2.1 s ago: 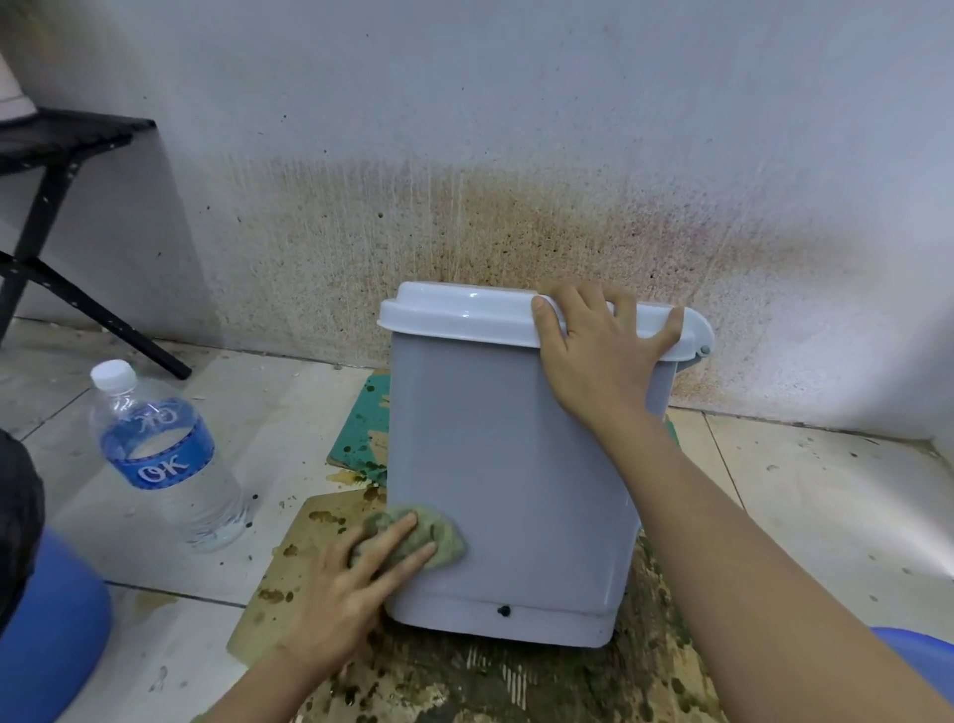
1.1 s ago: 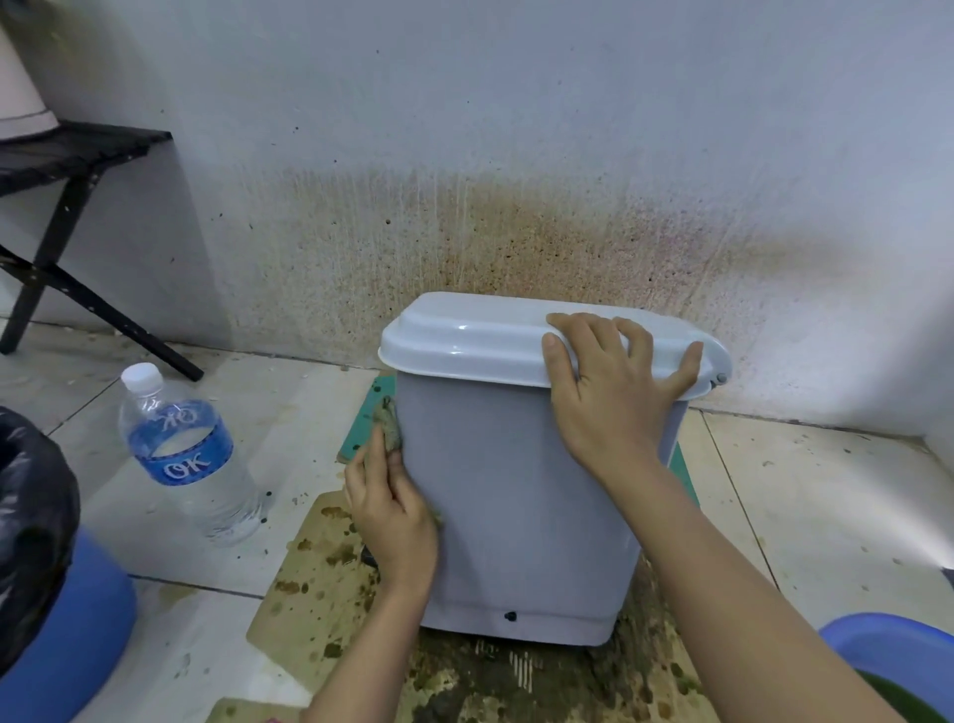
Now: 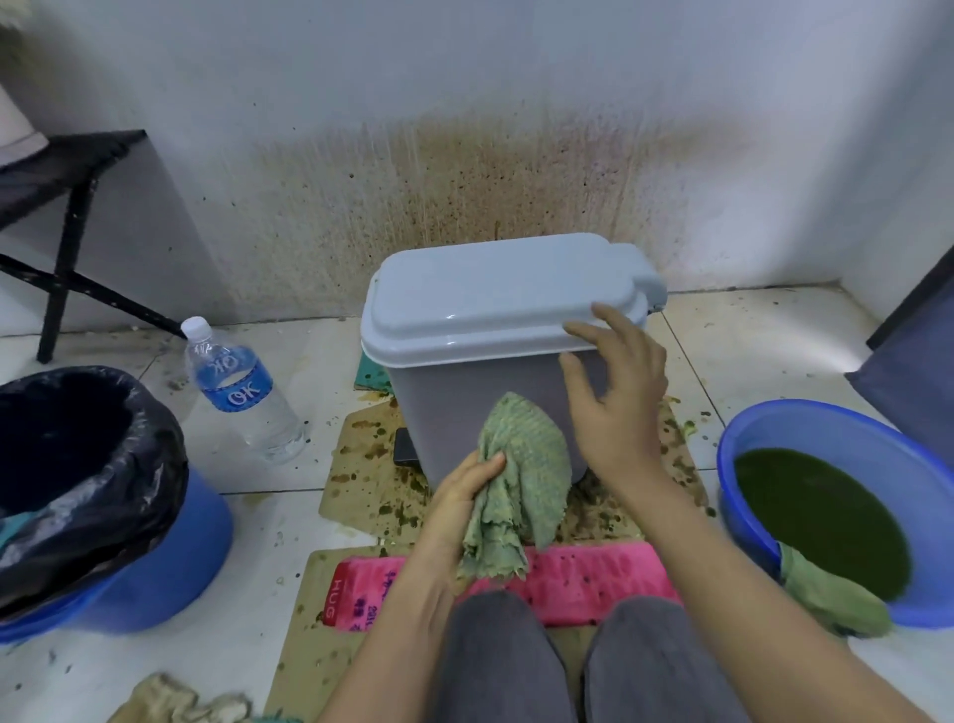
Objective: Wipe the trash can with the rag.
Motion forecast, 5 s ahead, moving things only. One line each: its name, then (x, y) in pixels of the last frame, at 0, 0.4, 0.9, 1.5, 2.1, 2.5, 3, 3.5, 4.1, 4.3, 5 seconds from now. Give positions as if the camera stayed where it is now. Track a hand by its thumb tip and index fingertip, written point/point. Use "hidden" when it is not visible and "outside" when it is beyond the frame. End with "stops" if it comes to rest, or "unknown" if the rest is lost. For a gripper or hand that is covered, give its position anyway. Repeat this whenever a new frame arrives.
gray trash can with white lid: (492, 358) (492, 358) (492, 358) (495, 335) (483, 325) (491, 324) (498, 324) (496, 323) (492, 327) (486, 332) (514, 349)
light green rag: (519, 480) (591, 486) (644, 503) (621, 334) (545, 271) (537, 375) (537, 432) (514, 435) (558, 306) (555, 265) (589, 316)
left hand: (509, 460)/(519, 448) (579, 445)/(611, 439) (655, 411)/(655, 396) (531, 200)/(508, 213) (507, 186)/(500, 203) (505, 184)/(498, 204) (507, 185)/(500, 202) (507, 185)/(499, 200) (508, 196)/(503, 205) (510, 205)/(506, 212) (529, 271)/(524, 255)
right hand: (570, 351)/(568, 325) (615, 434)/(604, 409) (642, 466)/(614, 445) (616, 326)/(647, 297) (538, 295)/(540, 255) (543, 394)/(522, 367) (539, 456)/(511, 433) (513, 457)/(489, 437) (580, 338)/(549, 302) (564, 291)/(540, 258) (612, 365)/(597, 311)

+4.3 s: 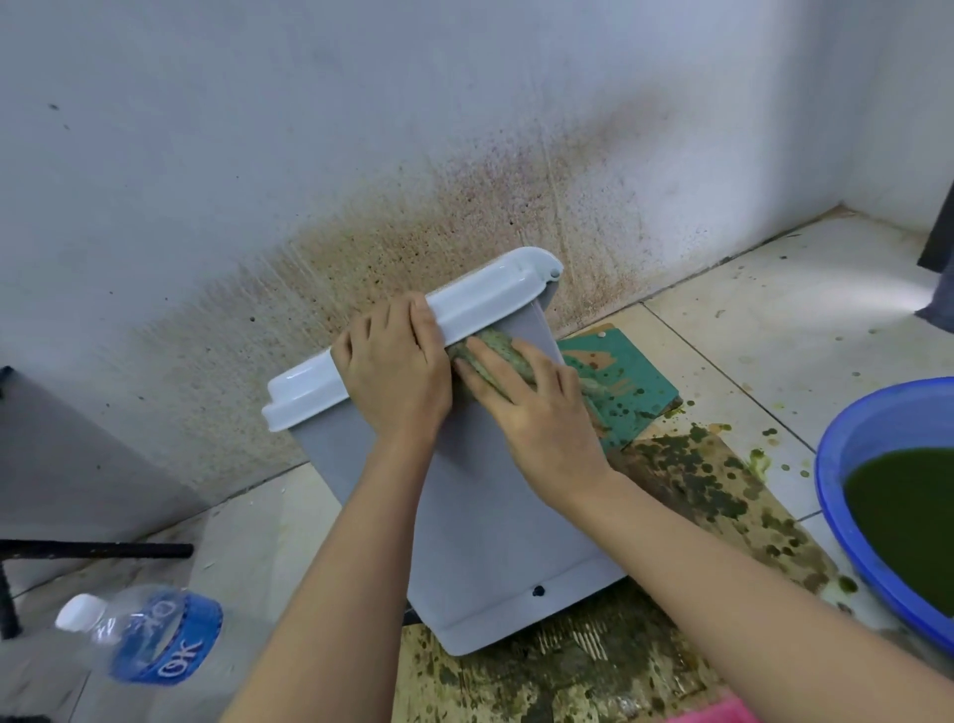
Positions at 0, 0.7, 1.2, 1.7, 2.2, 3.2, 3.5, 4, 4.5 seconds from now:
gray trash can with white lid: (455, 455) (492, 495) (516, 504) (515, 521) (474, 501) (475, 495) (411, 467) (357, 466) (362, 457)
light green rag: (495, 361) (562, 432) (620, 402) (511, 372) (641, 372) (627, 475) (520, 447) (376, 434) (433, 452)
left hand: (407, 309)/(411, 313) (447, 410)/(439, 379) (466, 446)/(454, 410) (462, 474)/(459, 425) (300, 509)/(290, 541) (480, 346)/(458, 324) (577, 374)/(458, 297) (297, 312)/(288, 307) (265, 305)/(271, 305)
right hand: (520, 391)/(472, 358) (626, 493)/(570, 423) (691, 452)/(615, 371) (502, 332)/(487, 304) (582, 294)/(576, 304) (643, 405)/(641, 378) (529, 400)/(532, 353) (375, 444)/(370, 401) (445, 432)/(454, 392)

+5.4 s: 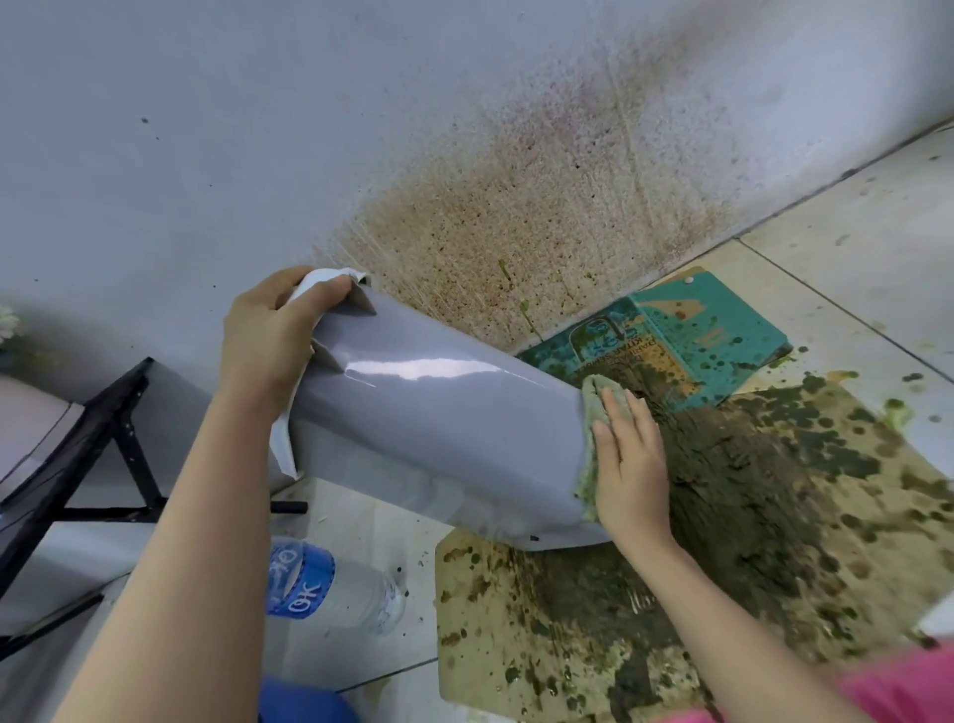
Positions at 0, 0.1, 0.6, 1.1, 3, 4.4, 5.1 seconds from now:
gray trash can with white lid: (444, 417) (444, 418) (434, 434) (445, 433) (537, 434) (540, 463) (539, 460)
light green rag: (596, 440) (585, 449) (431, 368) (508, 401) (588, 272) (414, 521) (552, 564)
left hand: (339, 279)/(345, 281) (342, 280)/(349, 283) (326, 260)/(353, 269) (316, 276)/(346, 295) (423, 417)/(422, 436) (422, 424)/(456, 437) (419, 429)/(458, 440)
right hand: (603, 423)/(604, 389) (581, 448)/(583, 408) (427, 346)/(414, 314) (506, 371)/(499, 341) (571, 253)/(555, 282) (421, 553)/(411, 529) (583, 592)/(530, 567)

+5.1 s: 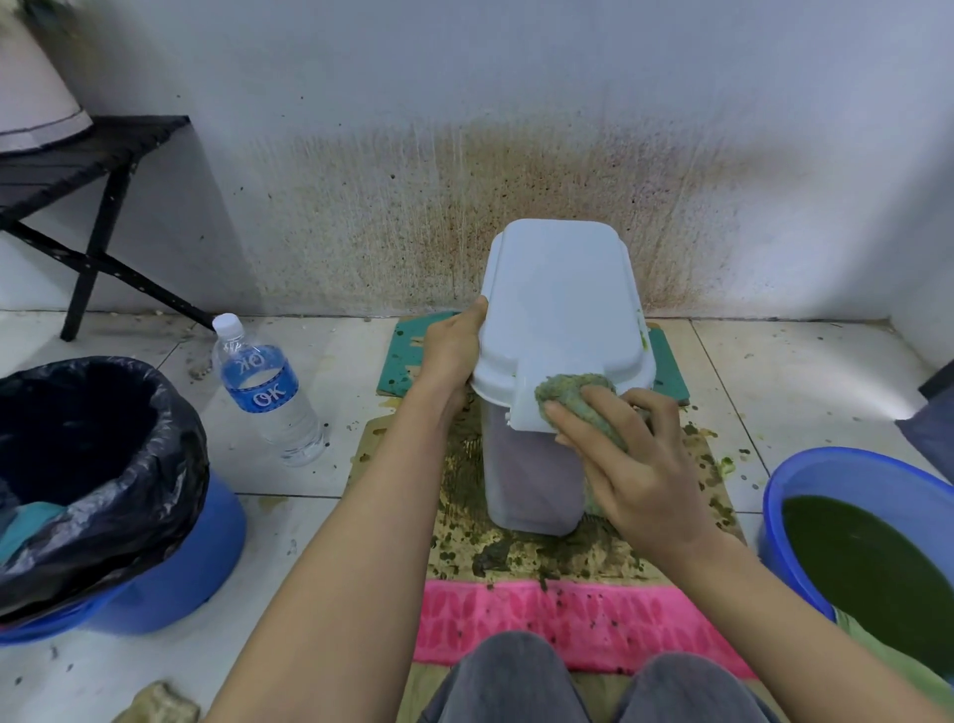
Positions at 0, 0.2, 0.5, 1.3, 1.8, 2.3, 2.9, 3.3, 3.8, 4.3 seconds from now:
gray trash can with white lid: (552, 365) (554, 368) (554, 367) (554, 376) (549, 370) (582, 371) (577, 366) (577, 364) (575, 367) (554, 374)
light green rag: (575, 402) (593, 411) (628, 391) (640, 460) (624, 405) (690, 503) (629, 476) (646, 458) (632, 469) hidden
left hand: (486, 303)/(499, 327) (486, 303)/(498, 327) (489, 302)/(498, 327) (493, 305)/(503, 323) (492, 308)/(503, 324) (603, 305)/(569, 298) (602, 307)/(571, 289) (601, 307)/(569, 286) (600, 296)/(574, 302) (577, 254)/(555, 233)
right hand: (584, 424)/(563, 399) (609, 435)/(582, 400) (627, 406)/(615, 381) (649, 463)/(628, 429) (637, 419)/(617, 378) (713, 463)/(703, 429) (664, 432)/(658, 399) (682, 412)/(676, 381) (668, 414)/(670, 378) (638, 291)/(619, 297)

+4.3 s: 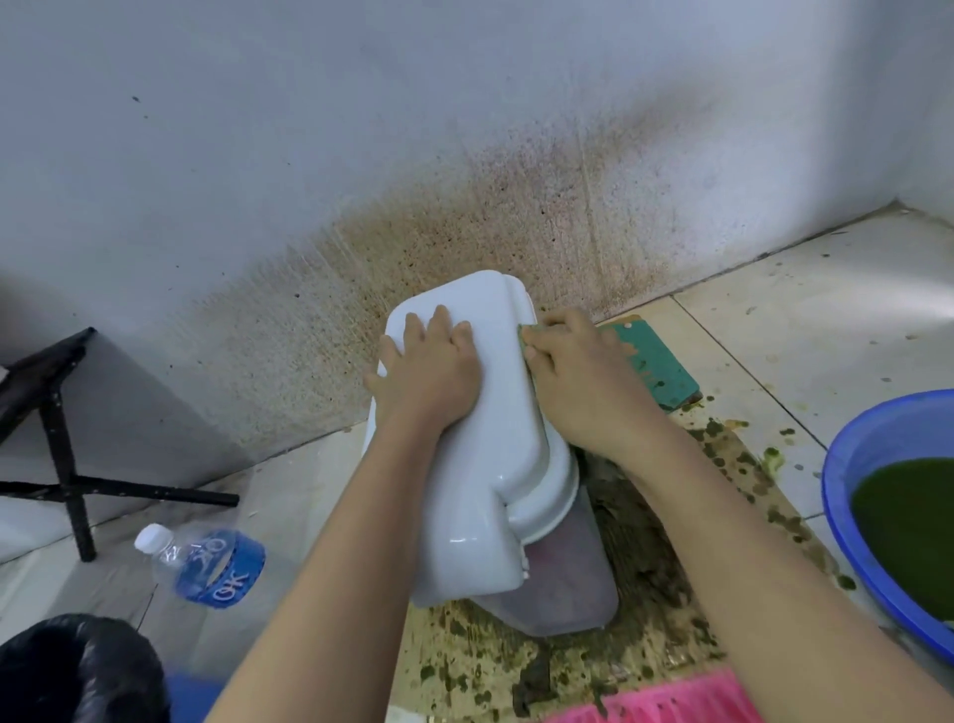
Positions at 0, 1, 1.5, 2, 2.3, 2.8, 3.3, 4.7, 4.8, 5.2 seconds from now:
gray trash can with white lid: (492, 462) (492, 457) (488, 457) (488, 454) (444, 464) (435, 497) (446, 470) (402, 486) (407, 480) (436, 486)
light green rag: hidden hidden (577, 523) (519, 319) (442, 429) (378, 329) (324, 509) (462, 439) (487, 468) (338, 485)
left hand: (457, 324)/(435, 305) (458, 321)/(441, 300) (457, 322)/(442, 299) (452, 323)/(438, 300) (384, 344)/(381, 322) (349, 352)/(347, 350) (335, 350)/(341, 360) (340, 407)/(314, 394) (343, 406)/(317, 392) (345, 397)/(322, 391)
right hand: (530, 345)/(521, 352) (508, 278)/(503, 263) (534, 371)/(516, 343) (516, 333)/(505, 311) (429, 452)/(406, 404) (389, 325)/(382, 336) (335, 554)/(300, 540) (464, 404)/(470, 382) (490, 444)/(496, 419) (352, 450)/(348, 413)

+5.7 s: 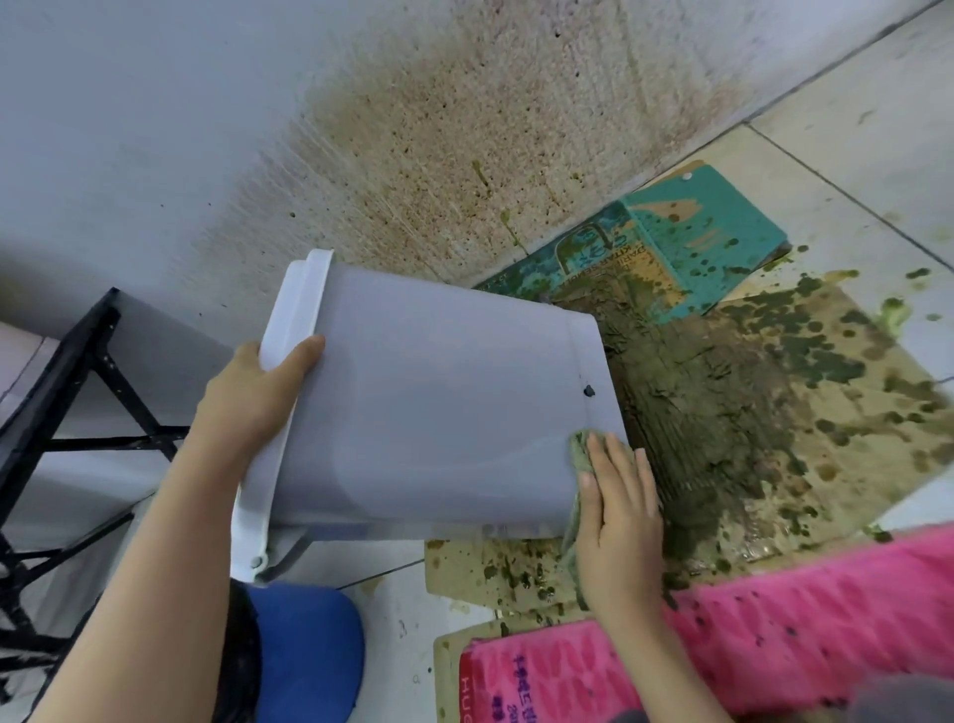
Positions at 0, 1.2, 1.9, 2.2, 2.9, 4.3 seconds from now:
gray trash can with white lid: (432, 414) (438, 408) (447, 413) (433, 416) (428, 396) (513, 364)
light green rag: (578, 492) (609, 391) (587, 388) (526, 335) (502, 310) (632, 377)
left hand: (311, 334)/(278, 352) (328, 329)/(282, 345) (325, 324)/(284, 344) (309, 326)/(286, 347) (302, 294)/(298, 272) (491, 286)/(503, 207)
right hand: (584, 473)/(586, 435) (609, 404)/(598, 378) (597, 364)/(560, 343) (522, 275)/(521, 246) (491, 266)/(500, 252) (666, 308)/(668, 209)

